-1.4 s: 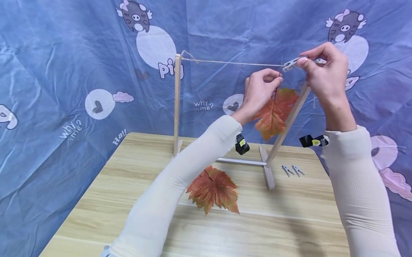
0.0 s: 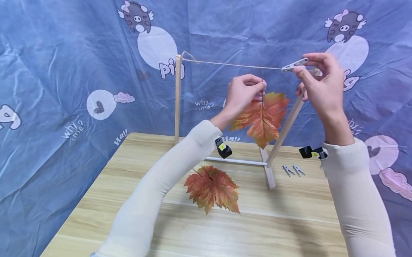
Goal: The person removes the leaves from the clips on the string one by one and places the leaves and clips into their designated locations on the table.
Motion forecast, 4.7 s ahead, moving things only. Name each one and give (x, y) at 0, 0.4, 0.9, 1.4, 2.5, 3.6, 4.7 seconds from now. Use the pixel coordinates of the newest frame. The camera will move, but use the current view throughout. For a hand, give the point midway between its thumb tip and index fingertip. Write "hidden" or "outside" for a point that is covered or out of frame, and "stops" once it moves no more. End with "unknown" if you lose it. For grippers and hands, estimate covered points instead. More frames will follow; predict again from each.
orange maple leaf: (263, 118) (254, 120) (247, 127) (241, 134) (229, 152) (224, 174) (226, 189)
pale gray clothespin: (295, 65) (294, 72) (297, 82) (296, 93) (301, 120) (297, 154) (288, 180)
left hand: (272, 82) (260, 85) (250, 93) (243, 102) (229, 122) (222, 147) (223, 166)
right hand: (306, 60) (307, 66) (307, 80) (307, 87) (311, 117) (302, 157) (295, 183)

